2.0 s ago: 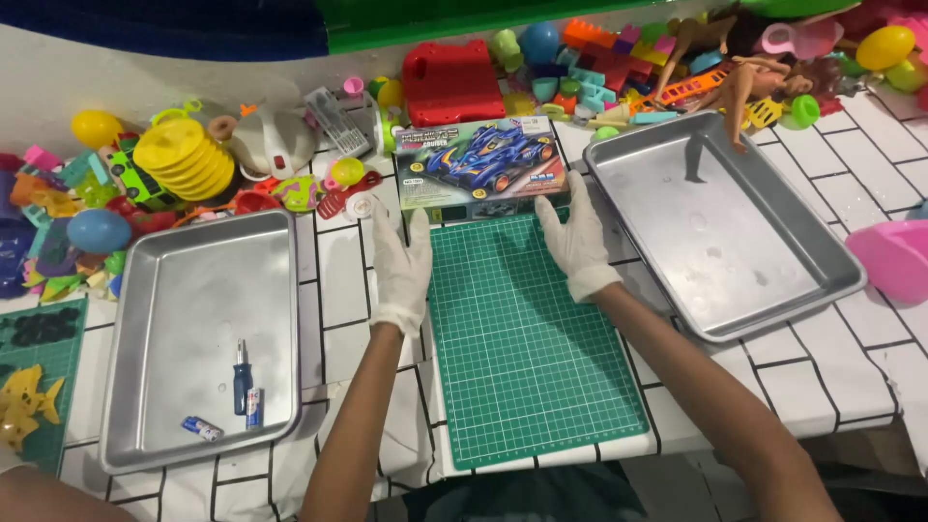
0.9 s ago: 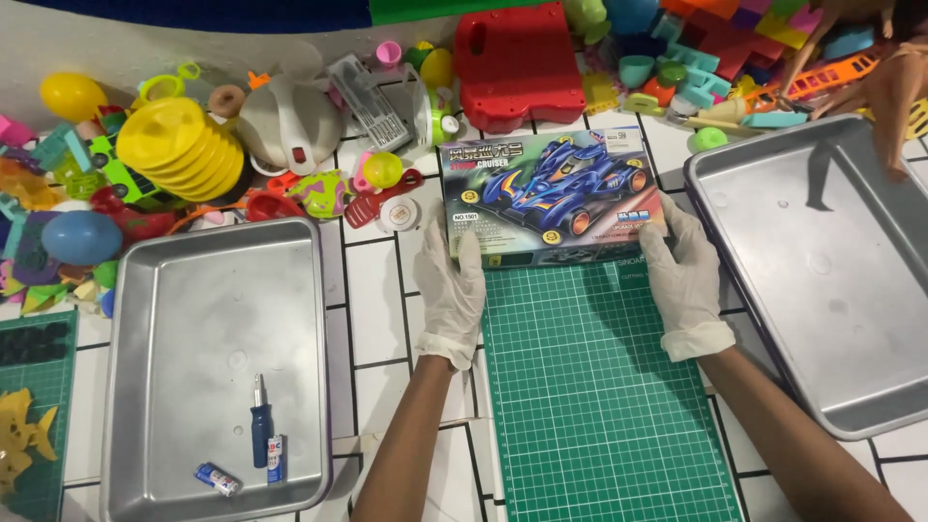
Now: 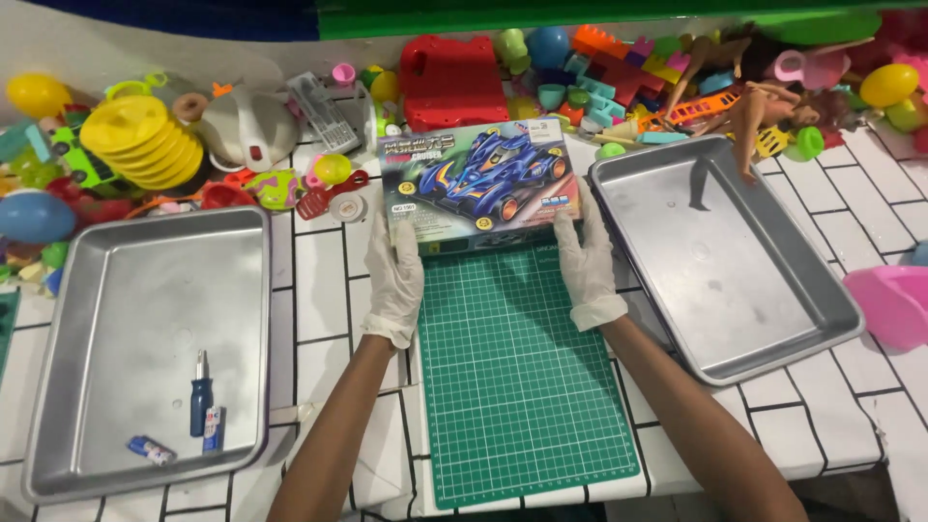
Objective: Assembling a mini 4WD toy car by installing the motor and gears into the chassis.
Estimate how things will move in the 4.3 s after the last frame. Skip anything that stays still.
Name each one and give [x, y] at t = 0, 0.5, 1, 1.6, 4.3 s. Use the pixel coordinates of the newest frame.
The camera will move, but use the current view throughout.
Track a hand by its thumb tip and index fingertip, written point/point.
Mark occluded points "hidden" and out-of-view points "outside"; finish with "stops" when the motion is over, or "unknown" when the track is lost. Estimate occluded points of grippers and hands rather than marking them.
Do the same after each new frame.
printed toy car box lid: [480, 181] [477, 184] [479, 182] [499, 247] hidden
grey cardboard box base: hidden hidden hidden [465, 175] [495, 319]
left hand: [412, 209]/[385, 191] [414, 219]/[379, 184] [431, 227]/[383, 180] [366, 269]/[359, 199] [437, 392]/[379, 319]
right hand: [558, 209]/[577, 172] [550, 224]/[584, 180] [541, 232]/[582, 181] [562, 228]/[577, 210] [866, 240]/[900, 236]

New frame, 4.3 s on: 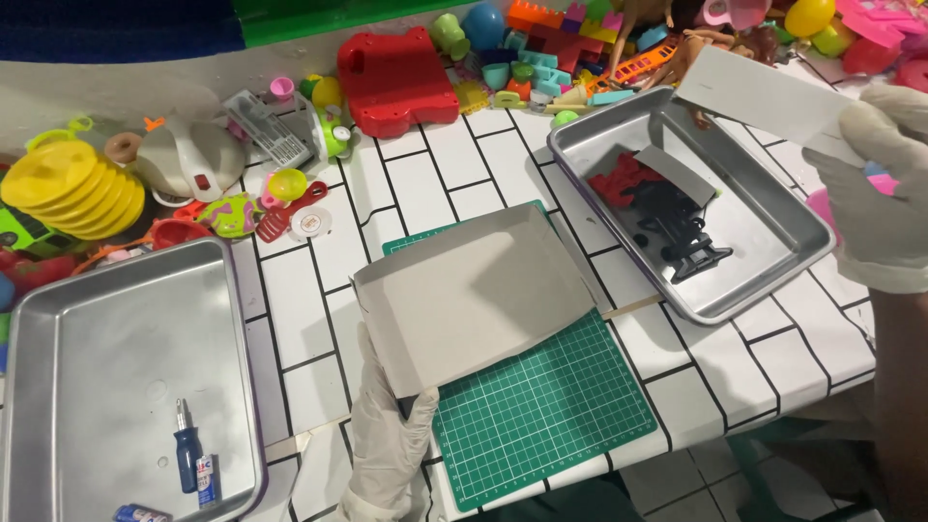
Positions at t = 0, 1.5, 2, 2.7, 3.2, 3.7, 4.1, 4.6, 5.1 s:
grey cardboard box base: [476, 297] [475, 290] [468, 299] [471, 302] [471, 299] [472, 297] [455, 296] [318, 355] [319, 344]
black car chassis: [679, 232] [679, 232] [679, 232] [679, 232] [679, 232] [679, 232] [676, 224] [673, 218] [752, 171]
small white card: [677, 174] [677, 174] [677, 174] [677, 174] [672, 167] [588, 198] [328, 390] stops
left hand: [433, 384]/[357, 326] [446, 387]/[369, 328] [440, 387]/[360, 331] [440, 387]/[352, 335] [440, 389]/[363, 335] [438, 388]/[366, 335] [431, 388]/[404, 395] [441, 395]/[387, 407] [430, 404]/[382, 370]
right hand: [811, 137]/[840, 125] [580, 259]/[572, 262] [577, 274]/[576, 254] [706, 186]/[718, 197] [671, 183]/[690, 162] [630, 193]/[616, 186] [616, 219]/[606, 171] [665, 257]/[693, 194] [765, 215]/[751, 172]

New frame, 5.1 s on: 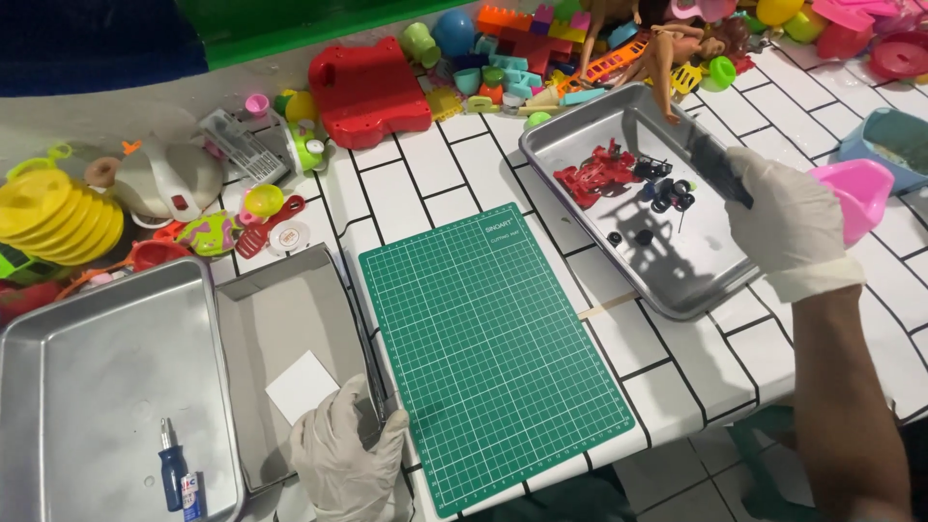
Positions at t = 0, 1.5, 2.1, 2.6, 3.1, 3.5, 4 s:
black car chassis: [716, 164] [484, 353] [482, 351] [479, 356] [476, 352] stops
bent metal contact strip: hidden hidden hidden hidden hidden [513, 272] [494, 285]
left hand: [405, 414]/[358, 382] [494, 404]/[475, 330] [501, 403]/[478, 330] [501, 402]/[476, 331] [509, 409]/[466, 324] [507, 417]/[463, 337] [501, 411]/[457, 331]
right hand: [734, 207]/[718, 164] [632, 188]/[619, 155] [637, 169]/[622, 156] [658, 157]/[632, 148] [521, 269]/[521, 238] [521, 269]/[516, 246] [506, 285]/[498, 272]

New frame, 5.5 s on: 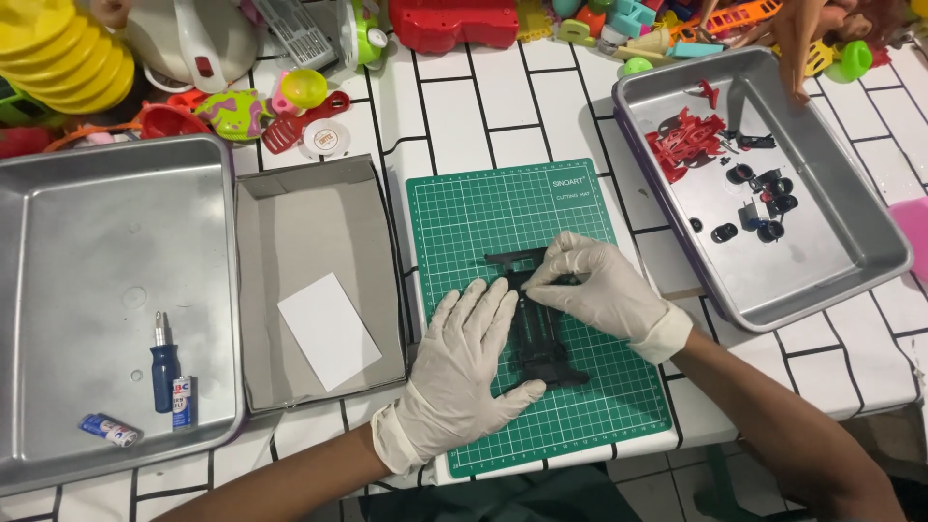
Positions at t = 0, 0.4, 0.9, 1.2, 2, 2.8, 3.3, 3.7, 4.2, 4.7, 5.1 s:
red car body shell: [684, 142] [684, 142] [684, 142] [684, 142] [684, 142] [684, 142] [684, 142] [684, 142] [682, 120] stops
right hand: [546, 281]/[555, 264] [536, 286]/[524, 263] [524, 298]/[513, 267] [541, 287]/[520, 254] [779, 134]/[756, 124] [776, 127]/[738, 123] [805, 158]/[795, 150] [756, 156]/[743, 127] [703, 140]/[697, 129] [779, 199]/[774, 168] [800, 200]/[790, 187]

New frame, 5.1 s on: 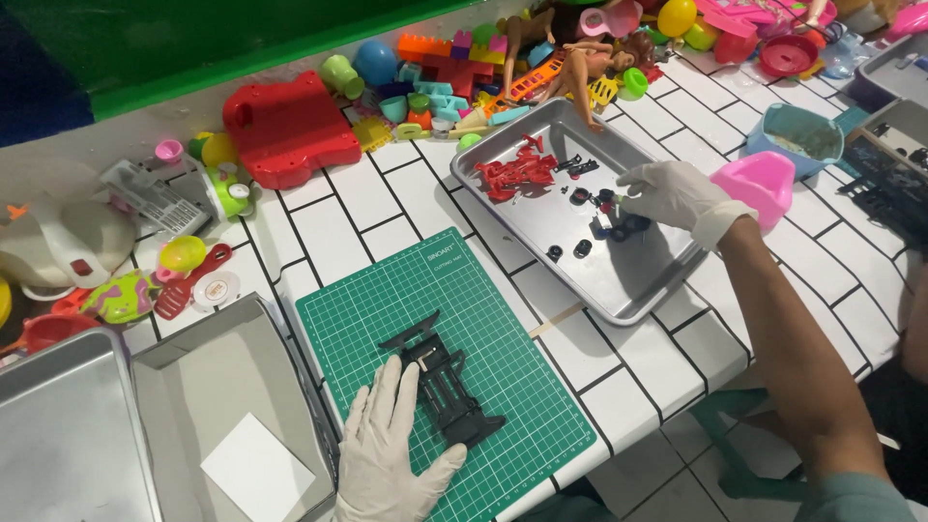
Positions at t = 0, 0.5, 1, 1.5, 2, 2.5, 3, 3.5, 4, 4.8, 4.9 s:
small metal contact piece: hidden [628, 166] [550, 212] [446, 299] [445, 303] [455, 307] [449, 301] [424, 360] stops
right hand: [626, 203]/[619, 194] [646, 170]/[650, 184] [554, 211]/[553, 215] [447, 301]/[450, 298] [455, 309]/[437, 300] [453, 313]/[454, 303] [455, 303]/[448, 301] [435, 360]/[423, 358] [433, 360]/[425, 360] [441, 347]/[417, 350] [443, 355]/[413, 352]

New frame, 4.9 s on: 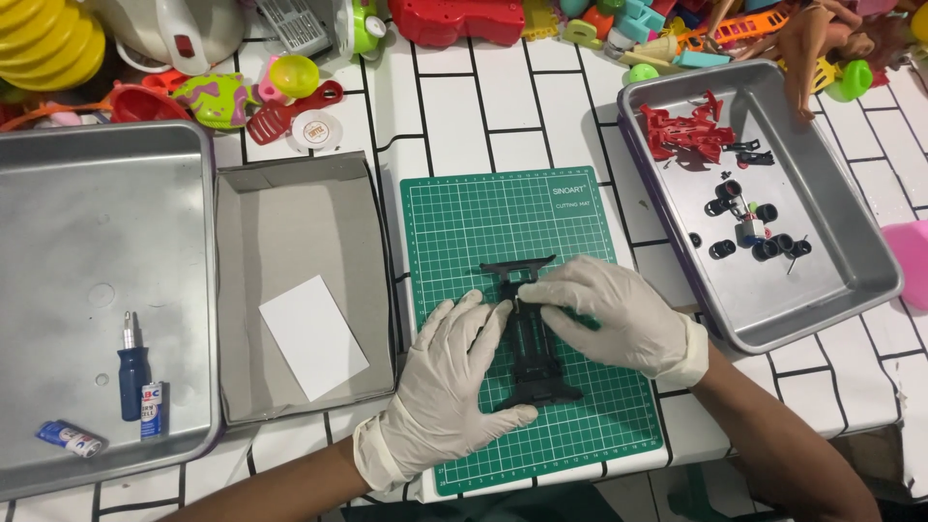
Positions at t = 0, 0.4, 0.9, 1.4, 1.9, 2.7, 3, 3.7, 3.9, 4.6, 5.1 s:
small silver motor: [745, 232] [745, 232] [745, 232] [745, 232] [745, 232] [749, 228] [750, 227] [763, 190] [765, 192] [554, 331] [550, 311]
left hand: [541, 414]/[498, 308] [540, 413]/[502, 306] [541, 412]/[503, 308] [541, 412]/[503, 307] [543, 412]/[504, 309] [547, 427]/[503, 298] [544, 425]/[502, 298] [545, 425]/[501, 298] [546, 427]/[501, 298] [546, 352]/[539, 345] [524, 330]/[526, 316]
right hand: [546, 304]/[523, 290] [535, 318]/[516, 292] [543, 316]/[518, 272] [539, 315]/[513, 281] [550, 297]/[520, 273] [763, 233]/[756, 229] [778, 238]/[752, 226] [751, 213]/[745, 204] [756, 203]/[762, 189] [543, 348]/[548, 326] [554, 331]/[545, 275]

